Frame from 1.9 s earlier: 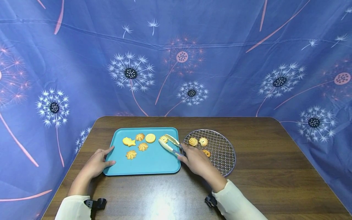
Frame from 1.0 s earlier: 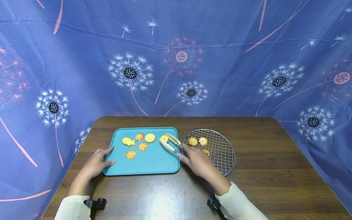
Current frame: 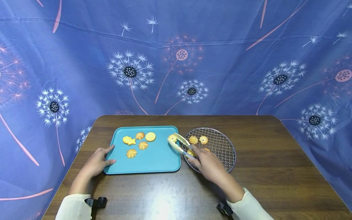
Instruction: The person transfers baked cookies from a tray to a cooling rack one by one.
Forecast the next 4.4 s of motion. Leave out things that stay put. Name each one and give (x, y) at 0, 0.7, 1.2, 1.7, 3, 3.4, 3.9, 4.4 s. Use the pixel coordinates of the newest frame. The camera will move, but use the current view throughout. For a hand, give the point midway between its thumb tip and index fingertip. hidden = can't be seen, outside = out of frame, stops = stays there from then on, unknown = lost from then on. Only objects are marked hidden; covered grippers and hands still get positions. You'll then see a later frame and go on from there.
cream-tipped metal tongs: (183, 147) (191, 148) (200, 148) (209, 149) (224, 149) stops
small flower cookie with dark center: (172, 139) (181, 139) (189, 139) (197, 139) (213, 139) stops
right hand: (193, 153) (202, 155) (212, 155) (220, 155) (234, 155) stops

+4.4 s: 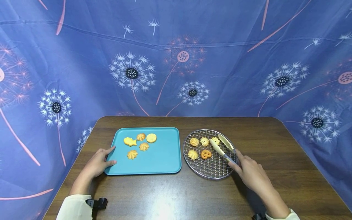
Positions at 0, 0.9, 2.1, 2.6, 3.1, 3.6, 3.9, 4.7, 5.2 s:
cream-tipped metal tongs: (226, 151) (216, 151) (201, 149) (194, 148) (186, 147) (180, 146) (178, 146) (171, 146) (165, 144)
right hand: (236, 157) (226, 157) (211, 155) (203, 153) (196, 153) (190, 151) (188, 151) (180, 150) (173, 148)

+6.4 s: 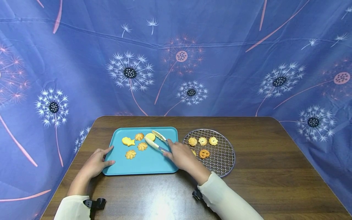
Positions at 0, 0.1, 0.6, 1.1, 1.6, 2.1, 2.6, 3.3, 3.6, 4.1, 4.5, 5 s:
cream-tipped metal tongs: (159, 143) (160, 144) (165, 146) (174, 150) (186, 151) (198, 152) (211, 154) (227, 160) (228, 161) (228, 161) (216, 160) (197, 159)
flat round yellow cookie: (150, 137) (151, 137) (155, 140) (162, 142) (174, 142) (186, 141) (199, 143) (214, 148) (217, 150) stops
right hand: (168, 147) (169, 147) (175, 152) (185, 155) (197, 158) (210, 158) (222, 161) (238, 168) (241, 170) (240, 169) (227, 168) (207, 165)

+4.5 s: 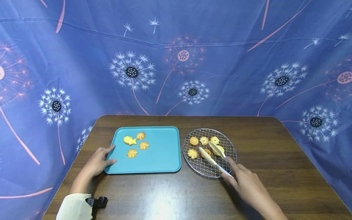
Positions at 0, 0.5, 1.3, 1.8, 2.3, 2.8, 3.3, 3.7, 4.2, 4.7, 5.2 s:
cream-tipped metal tongs: (218, 159) (198, 158) (171, 155) (160, 152) (155, 151) (155, 151) (160, 153) (168, 156) (181, 159) (197, 163) (211, 168)
golden ridged swirl cookie: (144, 145) (144, 145) (144, 145) (144, 145) (144, 145) (145, 146) (150, 147) (157, 148) (169, 150) (184, 152) (198, 157)
right hand: (228, 167) (209, 164) (181, 160) (169, 156) (163, 155) (164, 155) (171, 159) (179, 162) (193, 167) (209, 170) (223, 178)

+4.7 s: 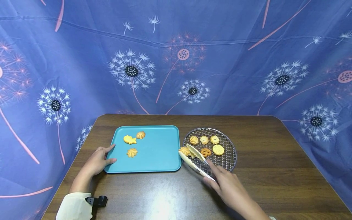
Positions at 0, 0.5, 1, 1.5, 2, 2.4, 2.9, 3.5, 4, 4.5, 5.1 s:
cream-tipped metal tongs: (197, 162) (210, 167) (215, 171) (215, 171) (197, 169) (177, 164) (157, 159) (144, 156) (142, 156) (147, 156) (162, 157)
golden ridged swirl cookie: (184, 151) (198, 156) (203, 160) stops
golden ridged swirl cookie: (132, 153) (132, 153) (132, 153) (132, 153) (132, 153) (132, 153) (132, 153) (132, 153) (133, 151) (137, 151) (151, 151)
right hand: (209, 170) (223, 178) (228, 182) (227, 182) (209, 175) (189, 170) (168, 164) (154, 161) (152, 160) (157, 161) (173, 163)

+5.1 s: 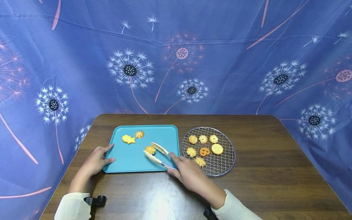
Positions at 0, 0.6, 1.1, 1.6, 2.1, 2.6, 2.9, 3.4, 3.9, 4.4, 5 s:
cream-tipped metal tongs: (161, 156) (180, 150) (196, 142) (206, 139) (207, 139) (205, 139) (197, 140) (180, 140) (163, 139) (152, 138) (147, 137)
golden ridged swirl cookie: (150, 150) (169, 142) (187, 134) (197, 131) stops
right hand: (172, 163) (191, 157) (206, 149) (216, 144) (217, 143) (216, 145) (208, 145) (190, 145) (171, 144) (159, 141) (155, 140)

